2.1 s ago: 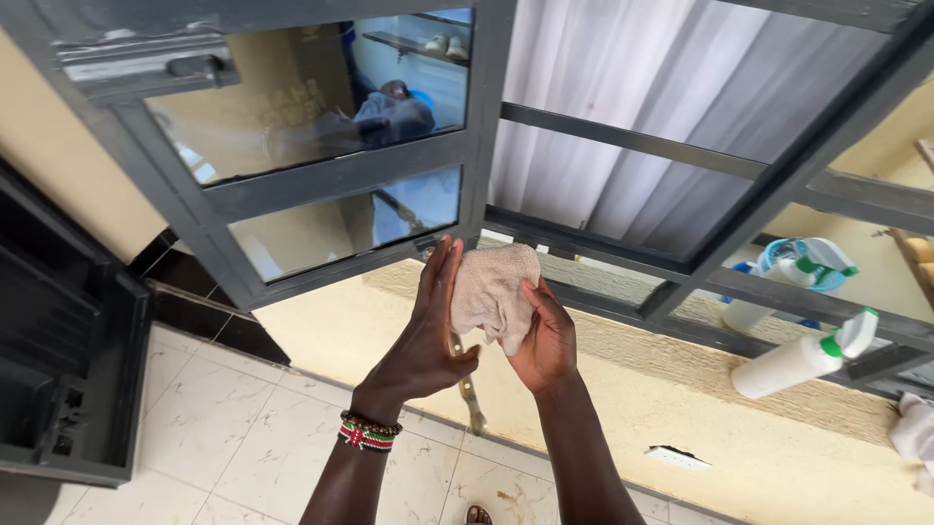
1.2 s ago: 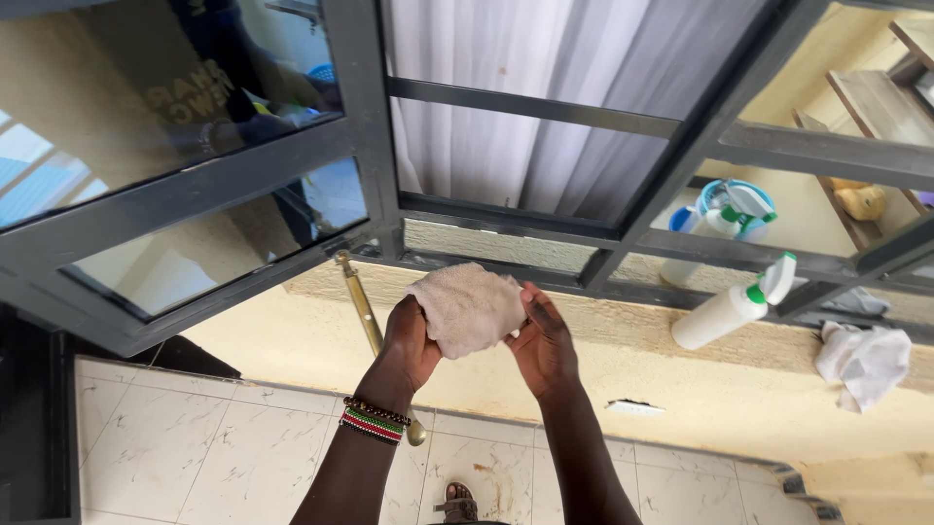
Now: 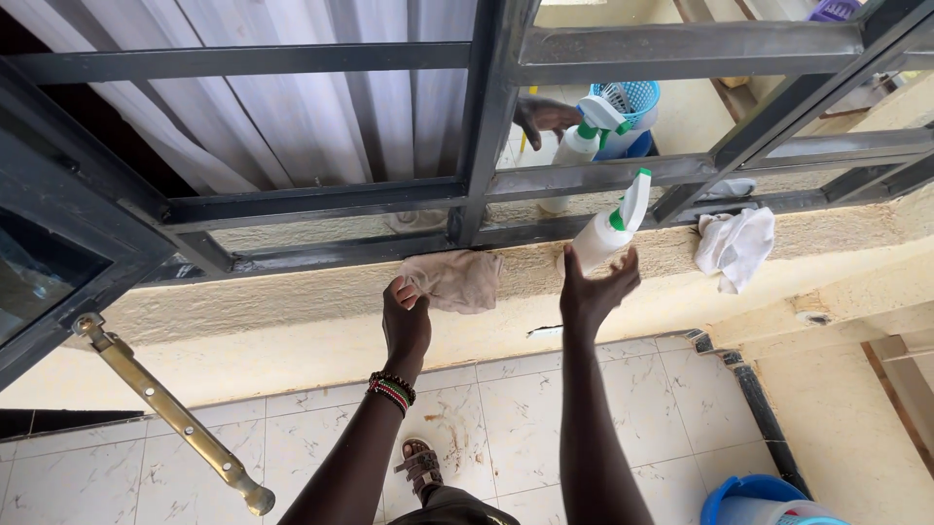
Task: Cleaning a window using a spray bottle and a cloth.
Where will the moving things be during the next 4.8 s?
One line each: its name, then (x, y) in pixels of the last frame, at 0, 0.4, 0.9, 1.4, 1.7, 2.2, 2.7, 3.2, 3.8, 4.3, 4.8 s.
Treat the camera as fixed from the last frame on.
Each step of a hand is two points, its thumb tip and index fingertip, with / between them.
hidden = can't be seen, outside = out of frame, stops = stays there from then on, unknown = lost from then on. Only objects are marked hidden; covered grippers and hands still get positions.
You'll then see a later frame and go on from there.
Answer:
beige cloth: (454, 280) (349, 386) stops
white and green spray bottle: (606, 236) (582, 249) (408, 306) outside outside hidden hidden hidden hidden hidden hidden
left hand: (425, 297)/(402, 278) (437, 273)/(431, 250) (342, 283)/(346, 246) outside unknown
right hand: (570, 254)/(636, 255) (589, 225)/(608, 210) (409, 273)/(406, 235) outside unknown

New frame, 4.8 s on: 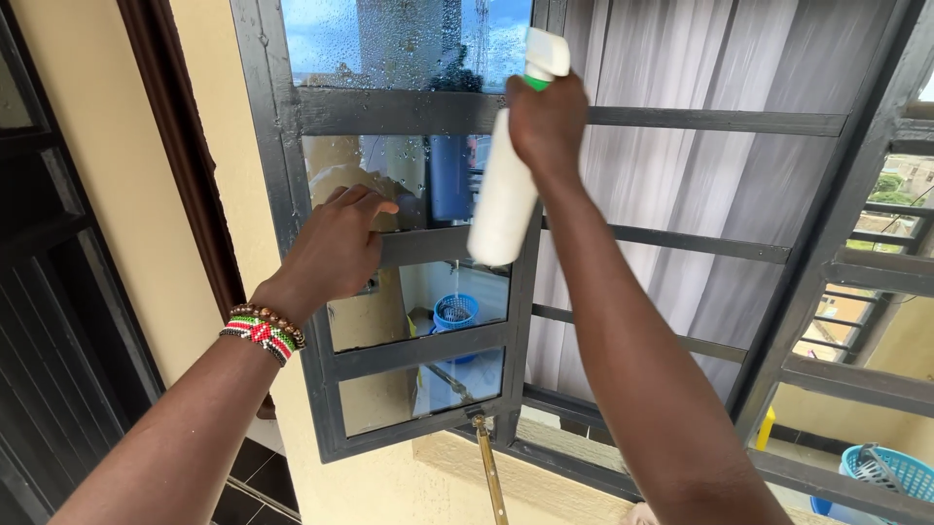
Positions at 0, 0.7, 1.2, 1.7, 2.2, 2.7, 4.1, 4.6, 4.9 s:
beige cloth: (639, 516) (639, 516) (639, 516) (639, 516) (639, 516) (639, 516) (639, 516) (639, 516) (744, 503)
white and green spray bottle: (511, 171) (423, 127) (418, 136) (477, 140) (583, 200) (633, 331) outside outside outside
left hand: (366, 238)/(390, 211) (348, 206)/(370, 177) (355, 183)/(371, 144) (371, 101)/(395, 28) (481, 175)/(509, 126) (592, 306)/(621, 265) outside outside outside
right hand: (509, 81)/(526, 82) (402, 43)/(406, 39) (383, 59)/(390, 57) (467, 56)/(483, 47) (582, 126)/(581, 127) (628, 277)/(627, 264) (796, 512)/(844, 519) outside outside

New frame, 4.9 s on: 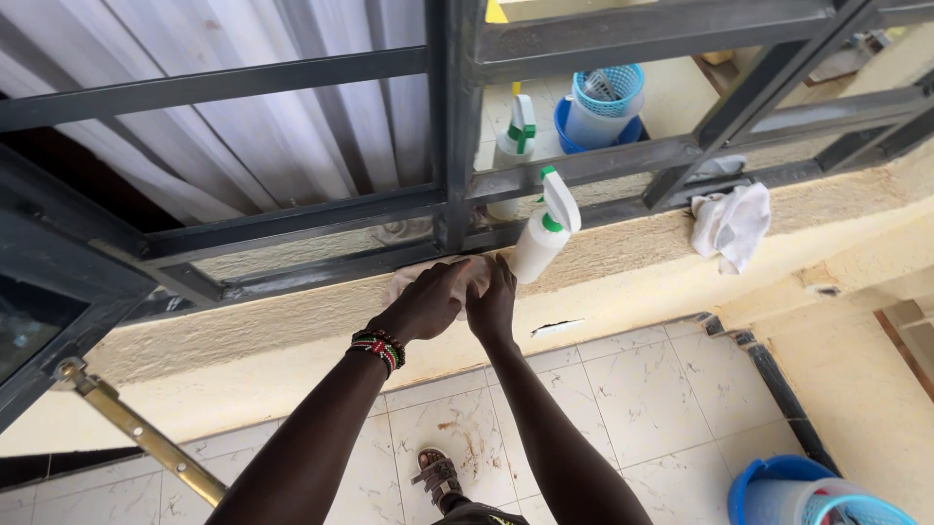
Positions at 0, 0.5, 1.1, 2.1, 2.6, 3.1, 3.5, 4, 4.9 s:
beige cloth: (455, 279) (426, 286) (195, 249) hidden hidden hidden hidden hidden hidden
left hand: (453, 303)/(467, 259) (405, 306)/(411, 259) (133, 304)/(112, 229) unknown
right hand: (471, 282)/(485, 253) (423, 277)/(427, 268) (185, 235)/(175, 197) unknown

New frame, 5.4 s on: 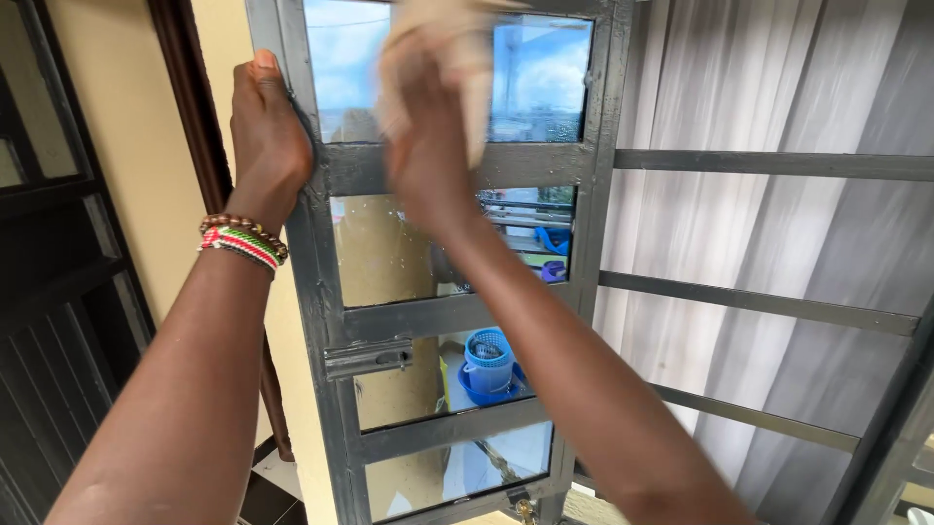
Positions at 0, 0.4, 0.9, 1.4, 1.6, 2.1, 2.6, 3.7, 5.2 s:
beige cloth: (438, 66) (506, 63) (575, 50) (426, 45) (586, 55) (575, 68) (438, 135) (387, 128) (580, 73)
left hand: (262, 52)/(279, 79) (257, 56)/(276, 92) (251, 44)/(267, 97) (259, 50)/(273, 95) (258, 44)/(275, 96) (257, 42)/(271, 94) (255, 43)/(267, 84) (253, 42)/(275, 79) (262, 44)/(271, 97)
right hand: (401, 124)/(405, 54) (446, 93)/(473, 29) (520, 90)/(559, 31) (415, 93)/(415, 27) (544, 73)/(566, 18) (544, 119)/(553, 56) (449, 176)/(440, 134) (360, 191)/(345, 125) (547, 102)/(577, 41)

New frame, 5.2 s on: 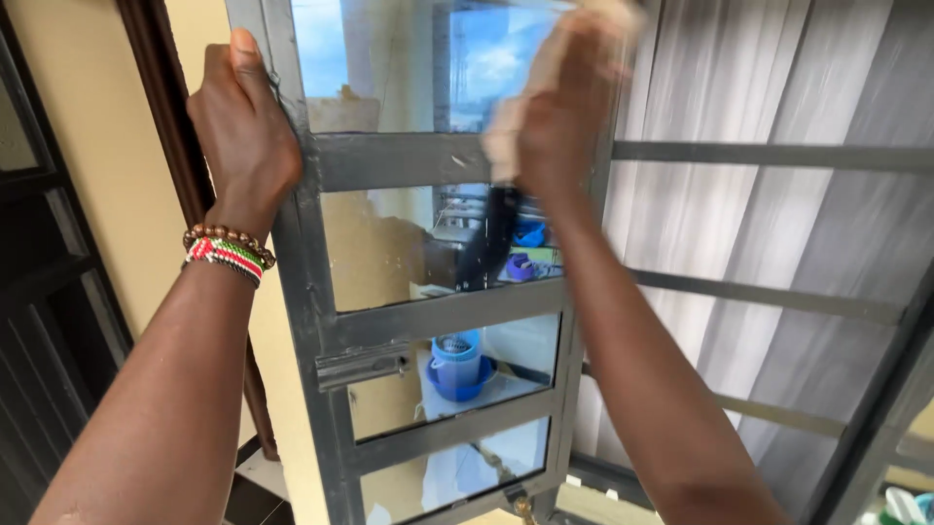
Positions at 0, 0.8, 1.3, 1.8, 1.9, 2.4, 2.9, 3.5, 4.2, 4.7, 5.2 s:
beige cloth: (572, 66) (601, 114) (384, 71) (284, 31) (303, 81) (313, 140) (357, 102) (460, 163) (371, 118) (352, 114) (345, 90)
left hand: (244, 36)/(254, 91) (234, 55)/(242, 91) (238, 43)/(249, 92) (232, 51)/(269, 75) (231, 38)/(269, 75) (226, 21)/(253, 102) (236, 38)/(254, 106) (236, 42)/(248, 107) (233, 39)/(253, 107) (224, 41)/(250, 105) (230, 45)/(255, 112)
right hand: (539, 95)/(569, 33) (576, 141)/(598, 91) (375, 61)/outside (287, 112)/(250, 24) (302, 176)/(267, 96) (315, 225)/(284, 146) (351, 178)/(340, 99) (476, 158)/(472, 118) (338, 171)/(331, 100) (325, 176)/(311, 101) (318, 145)/(301, 67)

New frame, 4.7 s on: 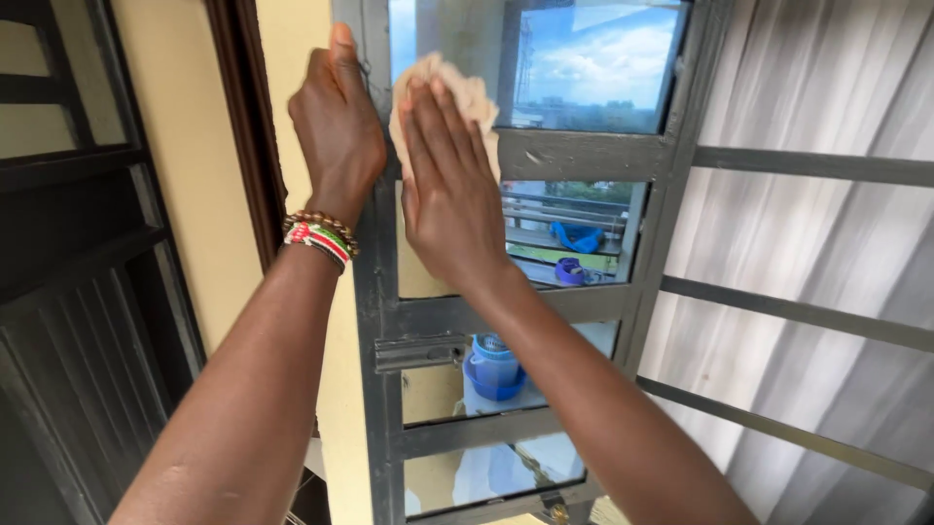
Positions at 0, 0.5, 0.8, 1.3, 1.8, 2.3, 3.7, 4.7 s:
beige cloth: (445, 105) (440, 82) (489, 41) (447, 60) (488, 32) (664, 85) (434, 47) (473, 103)
right hand: (413, 161)/(411, 91) (408, 132)/(404, 58) (465, 99)/(473, 18) (418, 119)/(422, 34) (447, 72)/outside (633, 117)/(657, 52) (396, 99)/(405, 23) (437, 160)/(446, 92)

